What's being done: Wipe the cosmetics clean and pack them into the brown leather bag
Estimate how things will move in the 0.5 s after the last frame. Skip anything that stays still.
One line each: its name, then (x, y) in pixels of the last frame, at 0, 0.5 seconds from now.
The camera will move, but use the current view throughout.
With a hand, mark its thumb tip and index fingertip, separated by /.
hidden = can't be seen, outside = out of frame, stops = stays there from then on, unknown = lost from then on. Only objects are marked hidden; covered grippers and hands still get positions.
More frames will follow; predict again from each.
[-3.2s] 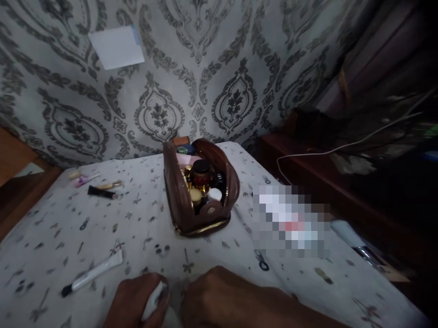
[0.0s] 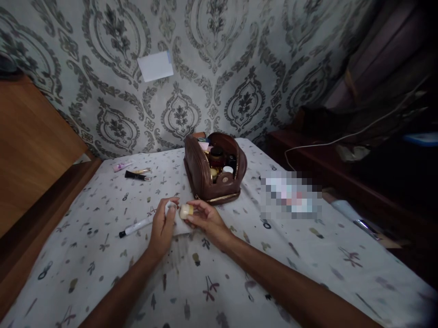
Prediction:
white wiping cloth: (177, 221) (178, 238)
small yellow cosmetic jar: (185, 211) (181, 224)
right hand: (186, 217)/(188, 205) (181, 236)/(179, 216)

